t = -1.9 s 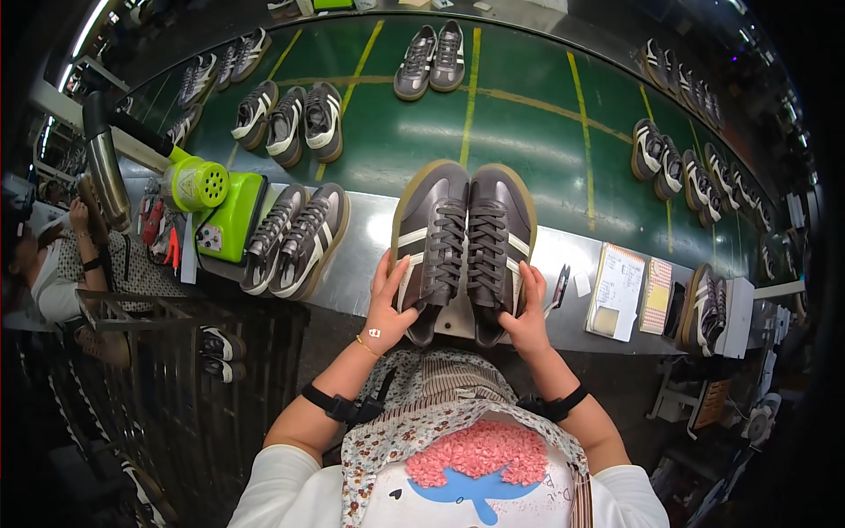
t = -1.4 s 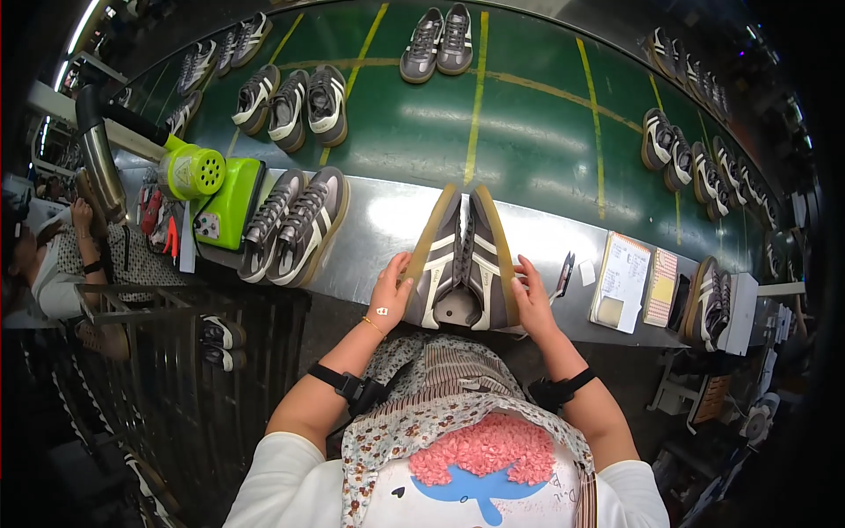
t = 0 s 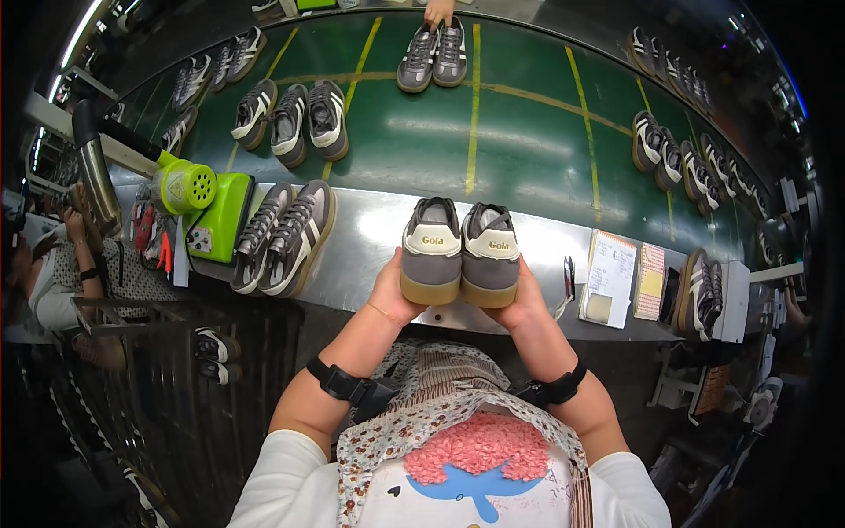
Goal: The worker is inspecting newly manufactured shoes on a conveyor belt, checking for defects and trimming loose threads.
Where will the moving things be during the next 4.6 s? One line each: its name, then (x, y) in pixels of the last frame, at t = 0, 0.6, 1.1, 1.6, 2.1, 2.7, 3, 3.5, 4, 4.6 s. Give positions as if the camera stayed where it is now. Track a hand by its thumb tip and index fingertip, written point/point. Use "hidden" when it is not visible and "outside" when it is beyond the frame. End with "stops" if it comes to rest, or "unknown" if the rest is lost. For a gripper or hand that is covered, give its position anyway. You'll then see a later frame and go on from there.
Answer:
grey sneaker with white stripes: (432, 251) (424, 248) (454, 299) stops
grey sneaker with white stripes: hidden (489, 252) (469, 241) (464, 247) (466, 243) (465, 245) (469, 244) (470, 246) (471, 250) (487, 273)
beige rubber cleaning block: (597, 308) (597, 308) (597, 308) (593, 303) (615, 310) (595, 314) (598, 314) (619, 322) stops
small white pad: (575, 277) (575, 277) (575, 277) (575, 277) (575, 277) (575, 277) (575, 277) (575, 277) (556, 292) (512, 321)
left hand: (399, 248)/(433, 239) (396, 240)/(424, 243) (484, 292)/(432, 217) (442, 279)/(421, 215) (445, 269)/(424, 207) (443, 271)/(422, 210) (449, 272)/(426, 209) (451, 273)/(428, 209) (452, 275)/(428, 214) (473, 306)/(456, 235)

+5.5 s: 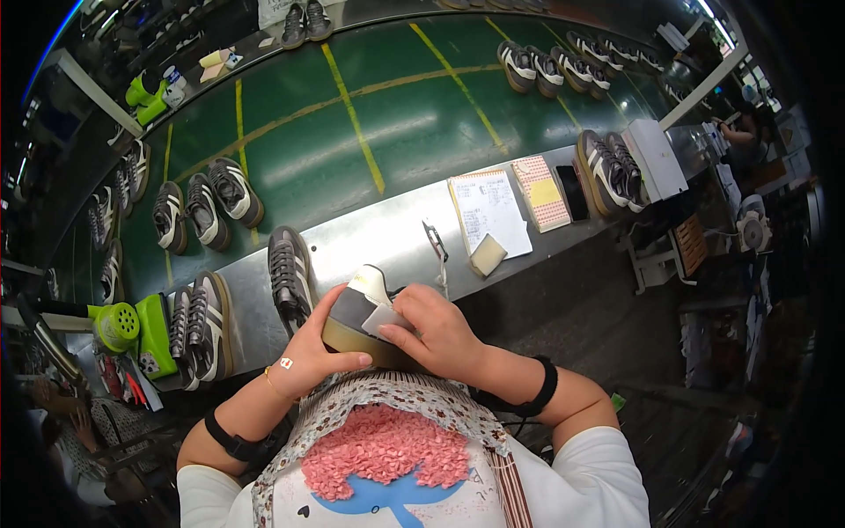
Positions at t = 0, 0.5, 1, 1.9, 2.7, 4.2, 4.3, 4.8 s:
grey sneaker with white stripes: (364, 319) (364, 318) (363, 317) (365, 318) (372, 332) (362, 264) (368, 261) (374, 268)
small white pad: (383, 319) (404, 312) (380, 323) (363, 306) (359, 300) (446, 239) (443, 242) (429, 265)
right hand: (386, 330)/(401, 319) (402, 320)/(419, 312) (384, 329)/(394, 316) (375, 316)/(384, 303) (367, 316)/(380, 300) (438, 234)/(445, 236) (435, 244)/(444, 245) (425, 258)/(426, 238)

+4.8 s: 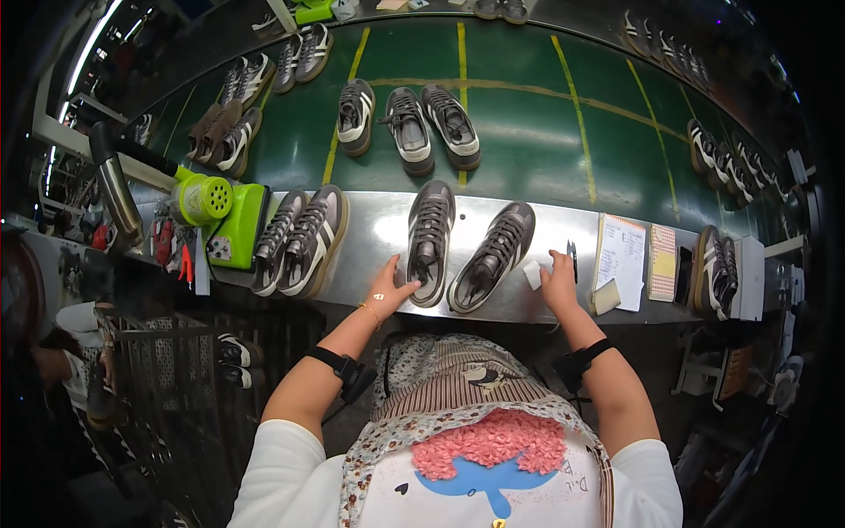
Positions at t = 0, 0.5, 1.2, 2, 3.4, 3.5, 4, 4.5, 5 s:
grey sneaker with white stripes: (429, 243) (426, 241) (420, 246) (588, 143) (619, 103) stops
grey sneaker with white stripes: (494, 255) (494, 251) (470, 237) (617, 146) (638, 127) stops
small white pad: (533, 273) (514, 252) stops
grey sneaker with white stripes: (409, 129) (409, 129) (409, 129) (409, 129) (409, 129) (409, 129) (408, 130) (391, 207) (394, 208)
grey sneaker with white stripes: (452, 127) (452, 127) (452, 127) (452, 127) (453, 81) (456, 85) (441, 118) (442, 200) (445, 199)
left hand: (413, 283)/(396, 257) (421, 282)/(411, 261) (423, 290)/(409, 277) (380, 315)/(382, 270) (376, 309)/(379, 268) (378, 308)/(379, 267) (383, 299)/(380, 260) (409, 252)/(399, 229) (428, 269)/(425, 254)
right hand: (544, 269)/(553, 251) (460, 311)/(464, 301) (448, 321)/(449, 293) (601, 202)/(611, 188) (483, 158)/(473, 132) (486, 159)/(473, 131) (441, 183)/(453, 170) (470, 263)/(471, 259) (449, 272)/(460, 247)

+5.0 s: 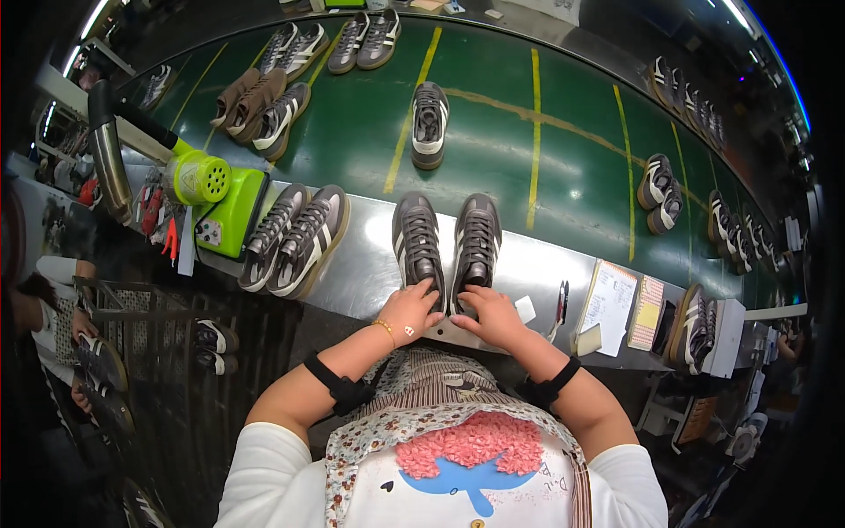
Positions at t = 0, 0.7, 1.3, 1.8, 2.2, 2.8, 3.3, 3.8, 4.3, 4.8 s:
grey sneaker with white stripes: (419, 251) (418, 264) (420, 261) (409, 261) (419, 267) (411, 267) (426, 245) (424, 246) (428, 246) (569, 137)
grey sneaker with white stripes: (475, 251) (496, 265) (493, 264) (486, 262) (470, 267) (470, 270) (484, 250) (469, 246) (470, 240) (602, 143)
left hand: (432, 313)/(432, 295) (404, 307)/(411, 282) (413, 303)/(423, 286) (402, 304)/(413, 286) (403, 310)/(401, 273) (393, 271)/(393, 260) (405, 246)/(430, 239) (403, 269)/(403, 257) (404, 286)/(401, 271) (348, 299)/(345, 286)
right hand: (456, 322)/(470, 296) (499, 298)/(493, 282) (492, 292)/(483, 279) (489, 302)/(482, 280) (474, 311)/(484, 272) (489, 280)/(492, 265) (504, 248)/(480, 244) (490, 269)/(498, 258) (446, 317)/(448, 298) (576, 200)/(589, 171)

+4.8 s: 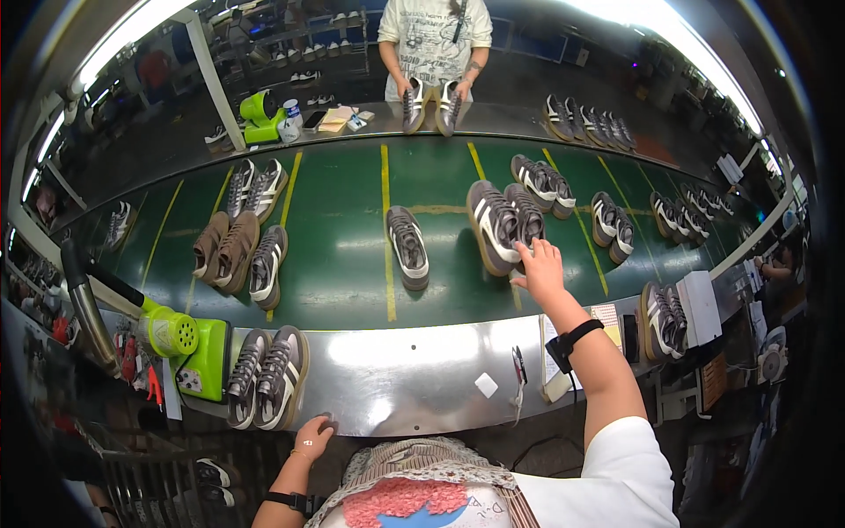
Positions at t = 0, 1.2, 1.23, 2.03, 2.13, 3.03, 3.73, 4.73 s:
grey sneaker with white stripes: (407, 247) (397, 332) (397, 338) (404, 353) (404, 353) (407, 358) stops
grey sneaker with white stripes: (268, 265) (285, 275) (292, 282) (352, 363) (350, 362) (348, 370) (347, 373) (333, 379)
left hand: (331, 429)/(324, 418) (307, 307)/(307, 297) (314, 311)/(314, 302) (347, 395)/(331, 375) (351, 394)/(335, 369) (349, 403)/(354, 384) (312, 372)/(351, 366) (307, 375)/(325, 361)
right hand: (512, 284)/(515, 255) (419, 390)/(418, 376) (417, 400)/(417, 386) (423, 383)/(431, 360) (415, 380)/(421, 355) (414, 390)/(407, 375) (429, 355)/(395, 361) (421, 362)/(419, 345)

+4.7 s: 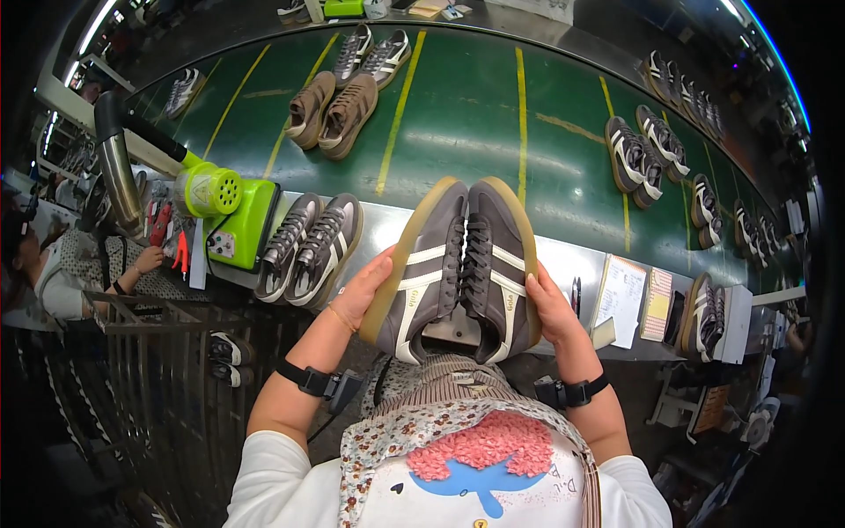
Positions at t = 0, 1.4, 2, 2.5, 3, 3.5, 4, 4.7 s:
grey sneaker with white stripes: (502, 269) (490, 276) (485, 278) (487, 271) (481, 271) (482, 251) (469, 250) (482, 243)
grey sneaker with white stripes: (420, 271) (407, 275) (406, 280) (411, 265) (423, 264) (427, 244) (427, 249) (450, 236)
left hand: (389, 258)/(410, 246) (386, 250)/(404, 245) (388, 251)/(404, 245) (394, 260)/(413, 251) (414, 264)/(426, 249) (402, 241)/(428, 234) (402, 261)/(406, 257) (393, 286)/(393, 282)
right hand: (527, 274)/(521, 255) (518, 262)/(504, 253) (500, 277)/(500, 254) (497, 264)/(477, 263) (507, 260)/(473, 251) (499, 239)/(477, 238) (484, 275)/(488, 263) (460, 289)/(468, 272)

